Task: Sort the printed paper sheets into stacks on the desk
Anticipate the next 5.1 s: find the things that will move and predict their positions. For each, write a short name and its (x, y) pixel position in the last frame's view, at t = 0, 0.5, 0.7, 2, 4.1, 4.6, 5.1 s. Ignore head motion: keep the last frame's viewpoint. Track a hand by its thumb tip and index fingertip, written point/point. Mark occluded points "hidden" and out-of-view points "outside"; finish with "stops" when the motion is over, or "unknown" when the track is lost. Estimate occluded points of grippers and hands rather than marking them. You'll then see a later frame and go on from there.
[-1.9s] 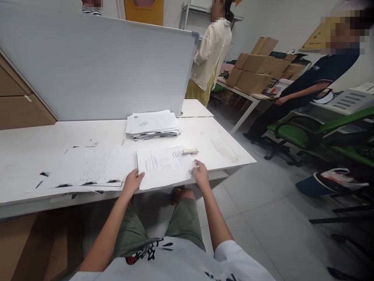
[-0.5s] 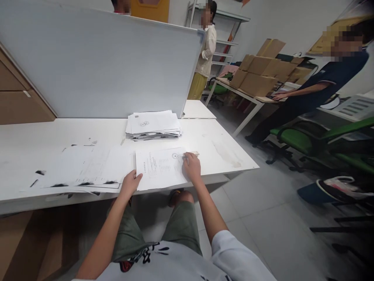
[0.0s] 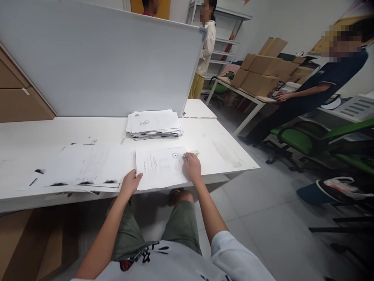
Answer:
printed sheet with round seal: (164, 167) (163, 167) (163, 167) (158, 166) (157, 124) stops
text sheet with black edge marks: (88, 165) (88, 165) (88, 165) (88, 165) (81, 176) stops
left hand: (142, 174)/(142, 173) (142, 174)/(142, 175) (142, 174)/(142, 175) (129, 170)/(129, 171) unknown
right hand: (187, 159)/(183, 155) (187, 159)/(183, 156) (187, 159)/(183, 156) (189, 159)/(185, 159) (122, 182)/(124, 174) (123, 181)/(124, 174) (130, 178)/(131, 176)

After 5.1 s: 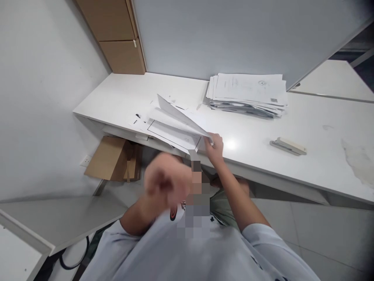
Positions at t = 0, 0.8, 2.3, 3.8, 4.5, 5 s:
text sheet with black edge marks: (183, 119) (240, 158) (252, 135) (252, 133) (253, 78) (254, 77)
cream stapler: (289, 146) (289, 146) (289, 146) (289, 137) (284, 135) (287, 134)
right hand: (205, 138)/(201, 136) (285, 180)/(282, 171) (284, 158)/(277, 157) (286, 143)/(279, 135) (279, 138)/(285, 129) (279, 138)/(285, 128)

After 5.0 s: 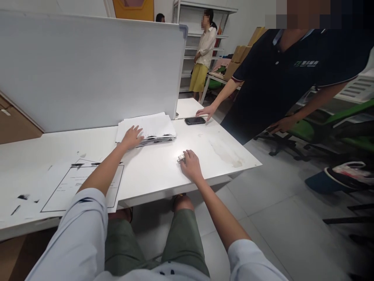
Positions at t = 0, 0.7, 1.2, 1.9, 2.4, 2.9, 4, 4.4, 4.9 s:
certificate sheet with black border: (76, 187) (83, 189) (87, 191) (90, 195) (98, 199) (122, 190) (98, 178) (95, 181) (109, 177)
left hand: (142, 137)/(141, 130) (115, 175)/(115, 163) (98, 215)/(105, 196) (89, 218)/(98, 196) (92, 220)/(107, 202) (118, 202)/(129, 192) (82, 194)/(82, 182) (79, 194)/(81, 181) (94, 197)/(104, 181)

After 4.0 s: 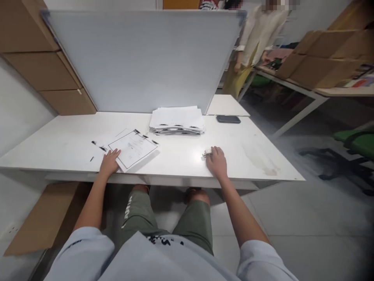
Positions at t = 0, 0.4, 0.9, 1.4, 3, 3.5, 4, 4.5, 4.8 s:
certificate sheet with black border: (133, 149) (131, 152) (144, 149) (176, 166) (173, 170) (170, 168) stops
left hand: (120, 159)/(120, 150) (118, 159)/(119, 150) (128, 163)/(137, 154) (166, 179)/(172, 173) (149, 182)/(145, 166) (145, 179)/(147, 172) (142, 178)/(145, 171) (141, 177)/(145, 168) (142, 176)/(146, 167)
right hand: (209, 155)/(210, 148) (208, 154)/(209, 147) (209, 155)/(210, 147) (217, 159)/(217, 152) (196, 187)/(198, 179) (193, 186)/(197, 177) (194, 184)/(193, 179) (194, 183)/(193, 189) (192, 184)/(193, 188)

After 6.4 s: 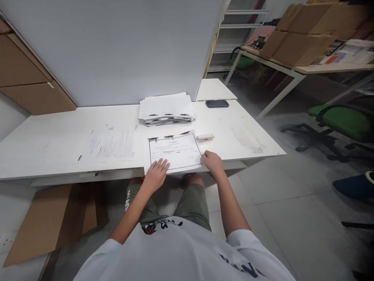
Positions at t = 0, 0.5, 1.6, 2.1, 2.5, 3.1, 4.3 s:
certificate sheet with black border: (175, 152) (175, 153) (103, 154) (124, 149) hidden hidden hidden
bundle of printed sheets: hidden hidden (161, 108) (127, 90) (113, 161) (112, 160) (106, 156)
text sheet with black edge marks: hidden hidden hidden hidden hidden (132, 153) (163, 157)
left hand: (164, 172)/(170, 164) (162, 173)/(170, 165) (79, 169)/(90, 162) (110, 168)/(115, 160) (103, 178)/(103, 171) (120, 176)/(119, 165) (166, 175)/(166, 174)
right hand: (204, 155)/(203, 158) (205, 156)/(203, 158) (164, 118)/(162, 110) (153, 98)/(150, 93) (106, 171)/(108, 167) (139, 173)/(140, 165) (174, 174)/(168, 168)

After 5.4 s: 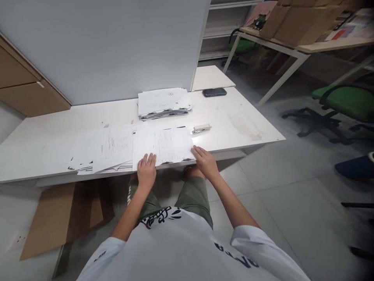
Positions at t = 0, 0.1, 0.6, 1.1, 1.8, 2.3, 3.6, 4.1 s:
text sheet with black edge marks: (165, 146) (164, 147) (165, 146) (171, 148) (176, 143) (172, 143) (166, 39) (163, 102)
left hand: (152, 165)/(156, 155) (152, 166)/(155, 156) (156, 167)/(154, 155) (153, 169)/(158, 154) (159, 164)/(163, 157) (155, 165)/(162, 156) (136, 96)/(146, 93) (145, 114)/(148, 105)
right hand: (199, 157)/(190, 149) (198, 157)/(190, 147) (191, 149)/(192, 144) (201, 151)/(199, 145) (208, 144)/(206, 141) (196, 130)/(191, 129) (201, 130)/(198, 125) (201, 131)/(198, 125)

